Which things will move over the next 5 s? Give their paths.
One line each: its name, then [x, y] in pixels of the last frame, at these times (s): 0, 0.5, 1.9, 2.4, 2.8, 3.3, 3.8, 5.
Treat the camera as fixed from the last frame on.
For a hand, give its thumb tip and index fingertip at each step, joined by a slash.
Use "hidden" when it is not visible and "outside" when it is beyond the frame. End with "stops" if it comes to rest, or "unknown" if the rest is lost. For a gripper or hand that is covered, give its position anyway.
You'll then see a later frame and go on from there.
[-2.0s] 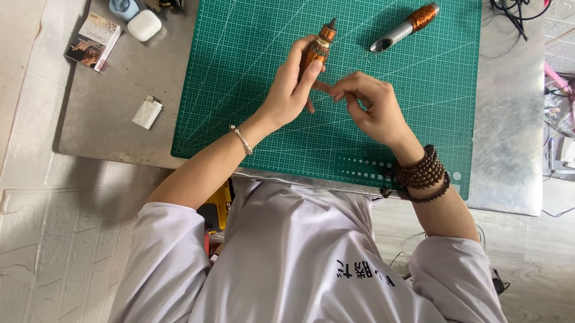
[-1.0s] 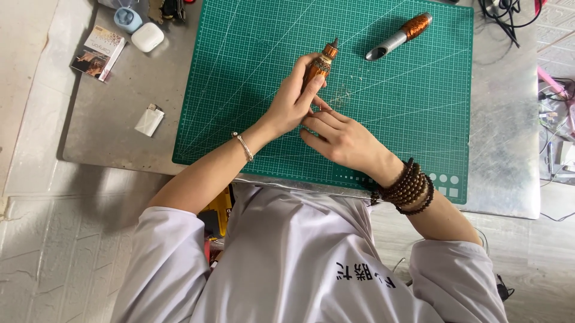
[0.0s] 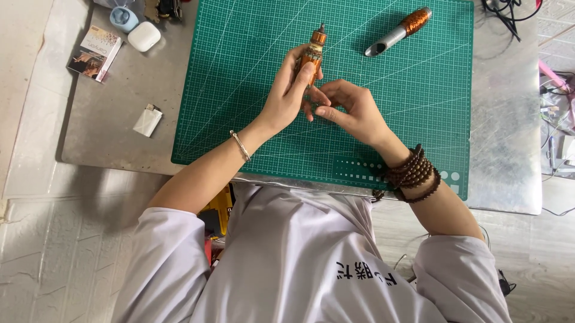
copper-wound motor rotor: [312, 59] [311, 57] [321, 67] [313, 60] [311, 56] [308, 53] [297, 47] [310, 56]
thin copper wire strand: [316, 104] [319, 111] [335, 98] [341, 88] [336, 91] [332, 86] [328, 87] [333, 83]
left hand: [312, 67]/[317, 46] [313, 68]/[320, 46] [323, 78]/[328, 51] [315, 71]/[320, 43] [312, 67]/[318, 41] [309, 64]/[316, 40] [299, 56]/[306, 31] [311, 65]/[319, 41]
right hand: [318, 112]/[315, 95] [318, 124]/[310, 111] [335, 82]/[341, 95] [353, 70]/[356, 83] [352, 76]/[357, 88] [349, 80]/[334, 77] [338, 100]/[334, 85] [342, 86]/[341, 79]

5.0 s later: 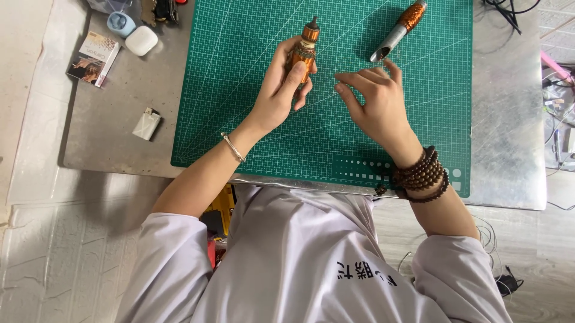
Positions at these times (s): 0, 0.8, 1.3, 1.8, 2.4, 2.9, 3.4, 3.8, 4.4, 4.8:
copper-wound motor rotor: [304, 56] [321, 72] [321, 76] [321, 72] [321, 69] [320, 71] [321, 75] stops
thin copper wire strand: [329, 83] [332, 83] [327, 95] [329, 90] stops
left hand: [305, 65]/[313, 40] [320, 81]/[327, 60] [324, 85]/[330, 63] [317, 77]/[329, 58] [314, 78]/[326, 53] [314, 80]/[327, 56] [311, 81]/[326, 60] [321, 88]/[329, 63] [322, 87]/[332, 64] [323, 83]/[332, 59]
right hand: [337, 85]/[336, 78] [333, 83]/[326, 77] [327, 99]/[325, 100] [330, 92]/[328, 93] [334, 89]/[335, 92] [331, 92]/[332, 93] [330, 90]/[328, 92] stops

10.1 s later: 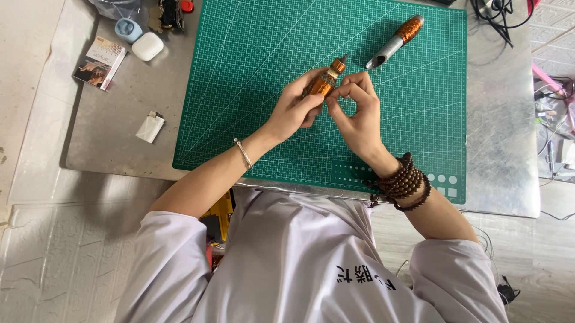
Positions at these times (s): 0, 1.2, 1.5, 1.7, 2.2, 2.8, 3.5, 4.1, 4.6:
copper-wound motor rotor: [323, 83] [326, 85] [319, 78] [316, 75] [316, 76] [312, 73] [307, 69] [301, 64] [277, 47]
thin copper wire strand: [328, 98] [328, 104] [331, 95] [331, 96] [336, 87] [339, 80] [341, 79] [328, 93] [328, 80]
left hand: [324, 93]/[334, 70] [321, 86]/[332, 75] [325, 89]/[331, 66] [323, 87]/[328, 63] [322, 88]/[327, 62] [319, 85]/[326, 62] [313, 79]/[321, 55] [308, 74]/[313, 49] [281, 52]/[289, 29]
right hand: [330, 98]/[330, 100] [336, 100]/[333, 103] [333, 94]/[335, 83] [336, 94]/[336, 79] [339, 91]/[342, 80] [352, 81]/[353, 76] [362, 83]/[345, 77] [344, 107]/[325, 100] [354, 90]/[345, 71]

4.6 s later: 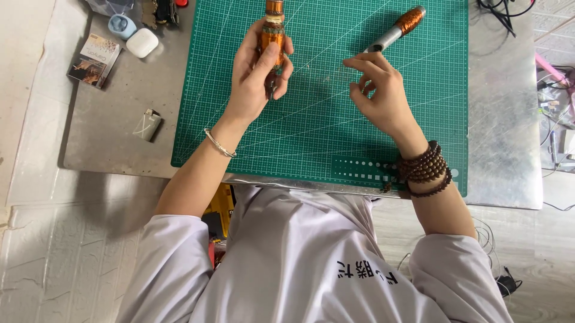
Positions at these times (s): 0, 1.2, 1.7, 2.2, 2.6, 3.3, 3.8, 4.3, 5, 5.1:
copper-wound motor rotor: [272, 40] [249, 28] [237, 29] [226, 20] [272, 40] [312, 73] [311, 68] [308, 63] [318, 73] [319, 73]
thin copper wire strand: [325, 74] [311, 66] [313, 79] [325, 57] [341, 70] [325, 90] stops
left hand: [276, 46]/[284, 21] [251, 34]/[261, 7] [237, 28]/[245, 1] [226, 21]/[232, 4] [278, 48]/[283, 21] [322, 83]/[323, 55] [321, 81]/[319, 50] [311, 74]/[313, 42] [318, 89]/[322, 54] [318, 88]/[323, 55]
right hand: [352, 83]/[343, 64] [336, 76]/[334, 78] [342, 74]/[340, 75] [359, 69]/[358, 65] [360, 63]/[354, 57] [322, 92]/[322, 94] [331, 87]/[334, 96] [336, 85]/[340, 95] [327, 92]/[326, 91] [327, 93]/[328, 88]

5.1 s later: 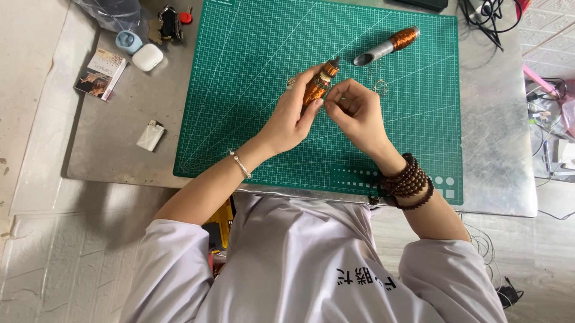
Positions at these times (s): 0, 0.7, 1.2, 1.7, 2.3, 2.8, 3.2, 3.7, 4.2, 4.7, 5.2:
copper-wound motor rotor: [318, 86] [321, 90] [324, 91] [312, 83] [305, 78] [286, 68] [282, 65] [257, 52] [228, 41] [196, 66] [167, 67]
thin copper wire strand: [327, 100] [331, 106] [328, 109] [327, 99] [326, 92] [322, 82] [321, 80] [319, 74] [312, 73] [288, 83] [292, 83]
left hand: [318, 100]/[322, 69] [321, 102]/[328, 69] [321, 106]/[329, 73] [312, 99]/[317, 66] [312, 91]/[312, 56] [293, 79]/[288, 41] [290, 77]/[283, 39] [266, 63]/[255, 24] [237, 54]/[222, 14] [210, 73]/[181, 33] [179, 75]/[141, 35]
right hand: [326, 105]/[327, 100] [333, 108]/[331, 110] [326, 105]/[334, 110] [344, 101]/[345, 102] [352, 93]/[356, 94] [362, 88]/[366, 90] [361, 88]/[366, 89] [368, 83]/[373, 87] [365, 84]/[371, 87] [355, 90]/[359, 89] [359, 88]/[364, 88]

